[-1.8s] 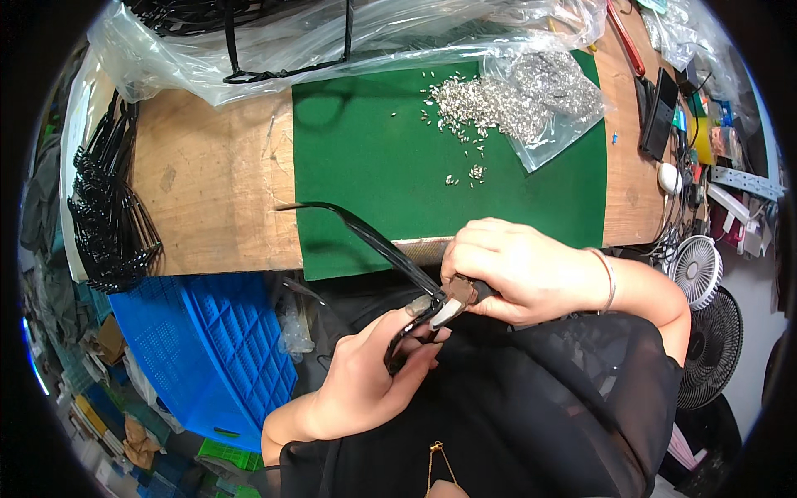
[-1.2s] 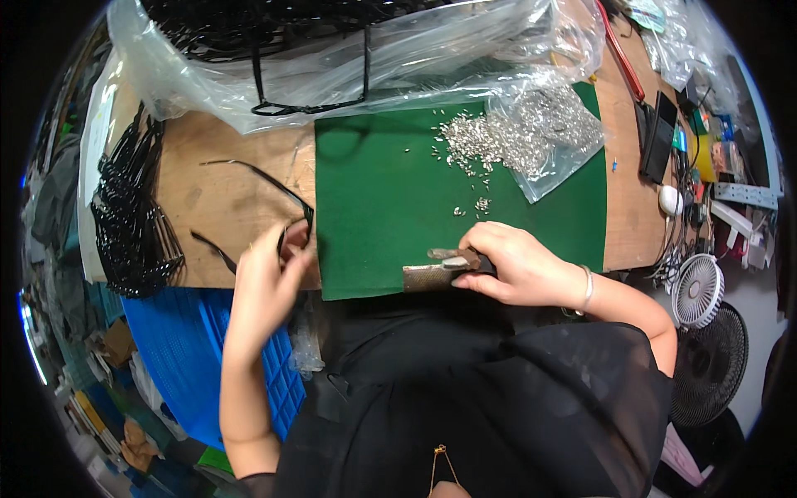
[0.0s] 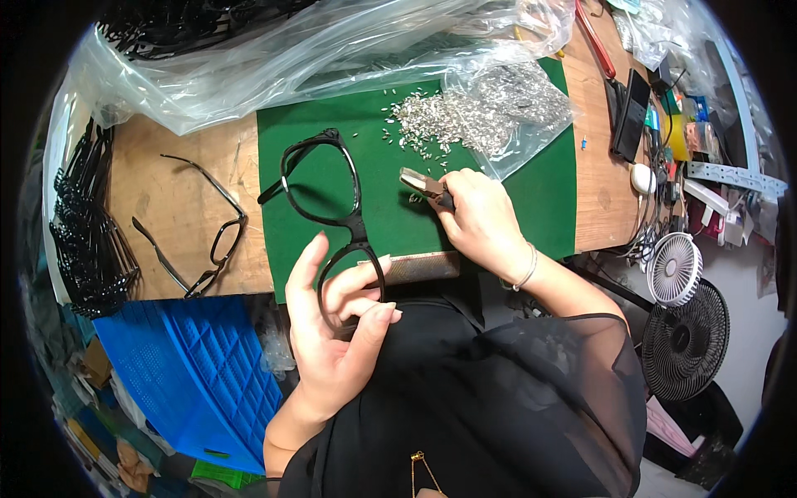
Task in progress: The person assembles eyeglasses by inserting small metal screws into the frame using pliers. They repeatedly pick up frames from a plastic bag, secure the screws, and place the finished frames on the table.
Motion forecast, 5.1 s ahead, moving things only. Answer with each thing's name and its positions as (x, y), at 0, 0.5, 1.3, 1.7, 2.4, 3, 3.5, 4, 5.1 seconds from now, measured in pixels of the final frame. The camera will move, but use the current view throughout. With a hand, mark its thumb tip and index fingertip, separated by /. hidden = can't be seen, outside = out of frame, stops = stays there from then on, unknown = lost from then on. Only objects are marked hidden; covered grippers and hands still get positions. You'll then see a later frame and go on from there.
metal pliers: (432, 189) (466, 216) (451, 244) (475, 251) (425, 280) (433, 202) (447, 218) (440, 216) (428, 310)
black eyeglass frame: (354, 227) (363, 204) (352, 196) (338, 195) (351, 188) (367, 271) (388, 274) (403, 281) (381, 343)
left hand: (385, 309)/(313, 239) (417, 297)/(333, 214) (425, 292)/(323, 212) (416, 298)/(309, 209) (399, 295)/(315, 199) (399, 332)/(348, 269) (404, 302)/(395, 284) (423, 303)/(395, 258) (396, 361)/(394, 321)
right hand: (443, 206)/(449, 193) (444, 244)/(448, 230) (417, 285)/(406, 267) (440, 299)/(427, 261) (433, 302)/(447, 273) (445, 220)/(446, 200) (438, 239)/(440, 222) (401, 249)/(410, 239) (426, 326)/(435, 294)

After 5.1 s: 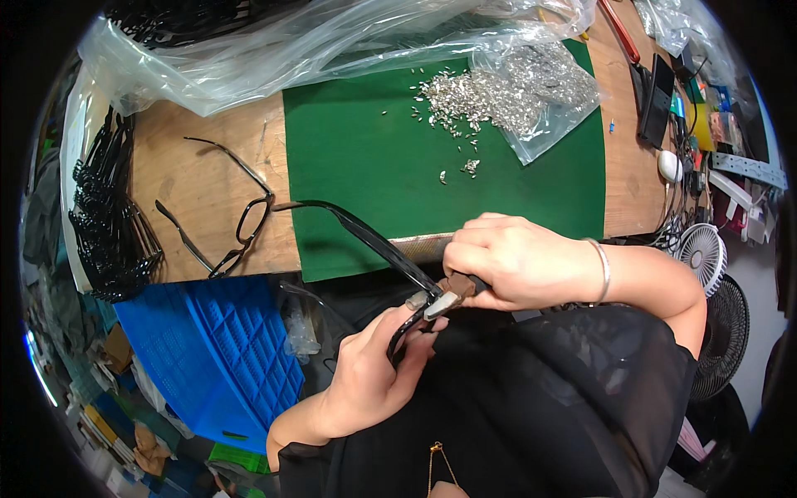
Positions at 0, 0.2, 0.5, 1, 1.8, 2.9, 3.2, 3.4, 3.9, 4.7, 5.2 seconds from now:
metal pliers: (458, 289) (455, 283) (437, 232) (452, 228) (459, 222) (467, 170) (458, 173) (495, 211) (476, 197) (489, 242) (458, 274)
black eyeglass frame: (411, 321) (413, 311) (397, 296) (254, 231) hidden (235, 246) stops
black eyeglass frame: hidden hidden hidden hidden hidden (372, 216) (391, 195) (392, 176) (394, 172) (377, 177) (391, 177)
left hand: (424, 341)/(424, 299) (425, 335)/(426, 294) (409, 333)/(412, 279) (262, 231)/(254, 203) outside (427, 321)/(309, 215) (441, 305)/(344, 198) (449, 281)/(354, 187) (453, 266)/(364, 190) (445, 290)/(342, 190) (435, 287)/(349, 181)
right hand: (456, 305)/(466, 272) (451, 300)/(462, 267) (448, 262)/(450, 237) (445, 249)/(433, 224) (445, 235)/(443, 227) (476, 185)/(478, 169) (473, 186)/(475, 170) (462, 246)/(468, 228) (447, 258)/(450, 243) (472, 286)/(468, 266) (470, 299)/(487, 274)

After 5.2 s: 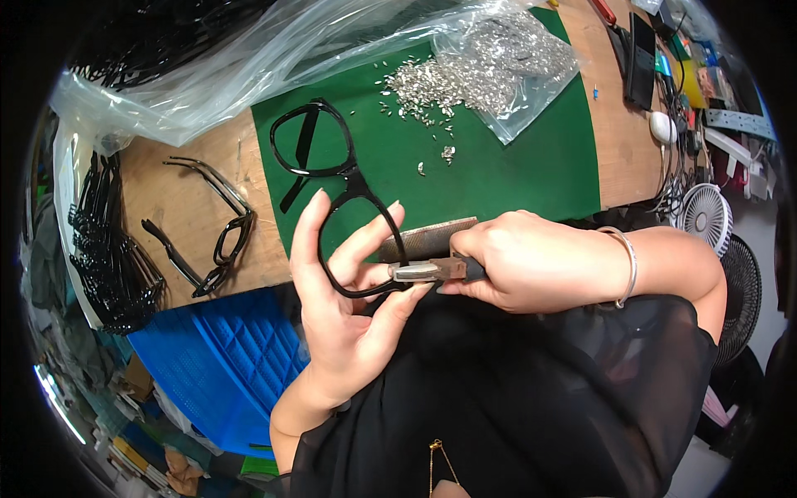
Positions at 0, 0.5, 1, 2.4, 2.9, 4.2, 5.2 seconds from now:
metal pliers: (445, 269) (464, 245) (444, 259) (448, 193) (458, 206) (444, 232) (447, 232)
black eyeglass frame: (355, 182) (360, 171) (358, 179) (421, 258) (413, 271) (247, 262) (229, 272)
left hand: (417, 287)/(314, 193) (426, 263)/(335, 177) (418, 278)/(327, 191) (445, 278)/(406, 231) (435, 314)/(405, 250) (268, 254)/(260, 227) unknown
right hand: (459, 293)/(475, 265) (464, 273)/(457, 250) (449, 281)/(457, 255) (419, 230)/(426, 220) (431, 260)/(434, 233) (447, 244)/(447, 217) (459, 241)/(449, 221)

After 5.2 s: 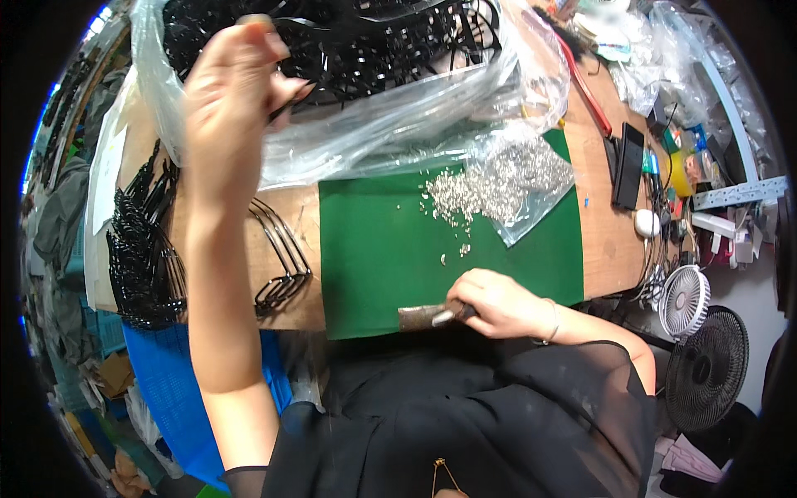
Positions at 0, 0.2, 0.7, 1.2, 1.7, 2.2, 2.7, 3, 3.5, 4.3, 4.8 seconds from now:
metal pliers: (453, 310) (455, 281) (459, 250) (479, 301) (463, 285) (459, 345) (447, 343) (457, 294) (447, 263) (455, 268) (462, 344)
black eyeglass frame: (284, 102) (331, 210) (386, 290) (400, 267) (400, 267) (386, 275) (392, 273) (390, 269) (398, 328) (435, 325) (423, 366)
left hand: (239, 43)/(271, 63) (266, 260)/(279, 244) (424, 363)/(343, 285) (449, 339)/(382, 273) (449, 336)/(385, 276) (435, 359)/(359, 279) (429, 352)/(368, 274) (428, 347)/(376, 269) (422, 372)/(388, 316) (445, 348)/(425, 311) (427, 385)/(422, 346)
right hand: (462, 318)/(455, 301) (473, 294)/(466, 264) (467, 265)/(472, 254) (452, 322)/(457, 311) (440, 326)/(442, 317) (461, 366)/(460, 348) (456, 360)/(471, 341) (460, 317)/(467, 302) (464, 275)/(470, 263) (429, 297)/(433, 299) (460, 355)/(459, 335)

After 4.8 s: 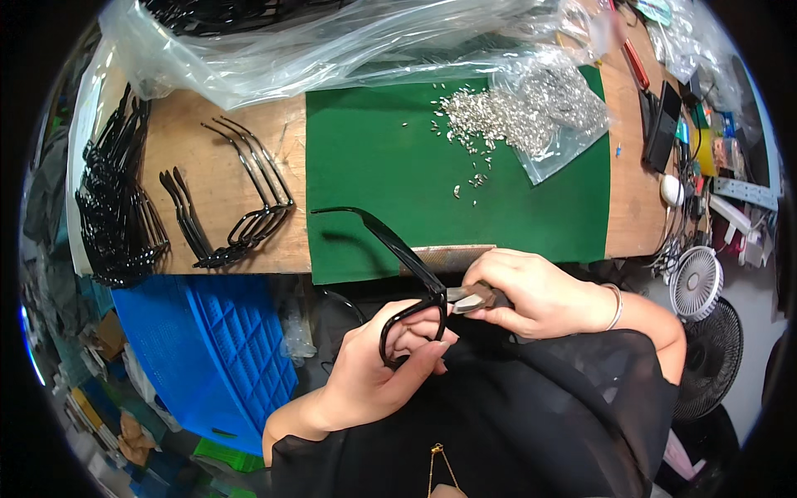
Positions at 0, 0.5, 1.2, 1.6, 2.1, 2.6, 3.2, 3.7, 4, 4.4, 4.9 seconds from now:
metal pliers: (479, 298) (469, 304) (469, 247) (472, 228) (464, 222) (475, 213) (482, 240) (489, 203) (470, 203) (467, 197) (493, 206)
black eyeglass frame: (430, 321) (420, 342) (278, 244) (273, 247) stops
black eyeglass frame: hidden hidden hidden hidden hidden hidden hidden (347, 176) (375, 212) (364, 205) (418, 177)
left hand: (434, 347)/(431, 298) (430, 351)/(438, 326) (299, 244)/(299, 225) (314, 193)/(289, 143) unknown
right hand: (475, 311)/(476, 287) (475, 305)/(472, 280) (459, 267)/(462, 244) (461, 254)/(461, 232) (460, 245)/(461, 227) (462, 235)/(465, 222) (490, 251)/(483, 232) (496, 225)/(497, 204) (489, 221)/(491, 208) (482, 214)/(485, 201) (488, 232)/(493, 217)

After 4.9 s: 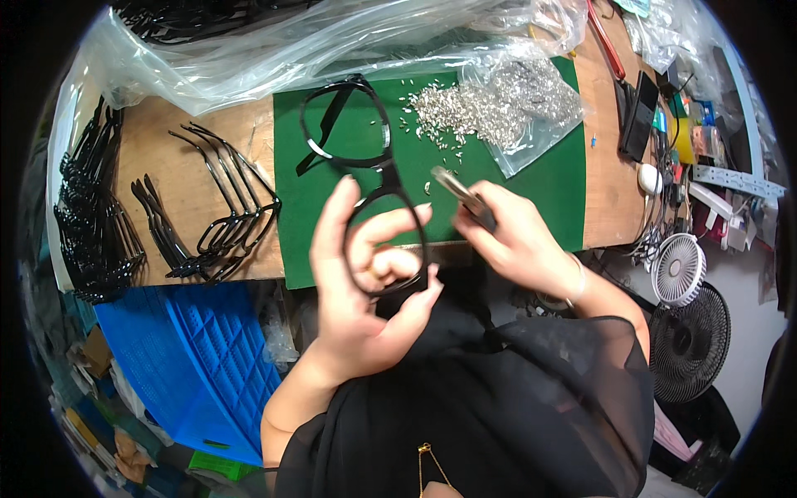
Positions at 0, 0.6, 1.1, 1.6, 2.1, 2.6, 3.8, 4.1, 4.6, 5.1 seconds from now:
metal pliers: (468, 202) (494, 201) (494, 237) (454, 276) (463, 215) (433, 169) (472, 210) (487, 233) (447, 303) (452, 226)
black eyeglass frame: (389, 176) (418, 166) (399, 165) (395, 172) (402, 173) (431, 272) (434, 282) (419, 302) (402, 342) (309, 246)
left hand: (437, 290)/(336, 181) (455, 267)/(384, 181) (440, 287)/(365, 182) (438, 290)/(348, 174) (429, 289)/(370, 180) (426, 357)/(387, 245) (441, 318)/(420, 263) (431, 342)/(415, 279) (410, 351)/(415, 319) (326, 262)/(315, 224)
right hand: (464, 228)/(469, 214) (460, 249)/(463, 244) (457, 284)/(444, 252) (460, 300)/(470, 272) (466, 242)/(474, 219) (449, 184)/(457, 171) (429, 254)/(433, 238) (442, 282)/(439, 242) (449, 307)/(447, 281) (448, 251)/(454, 227)

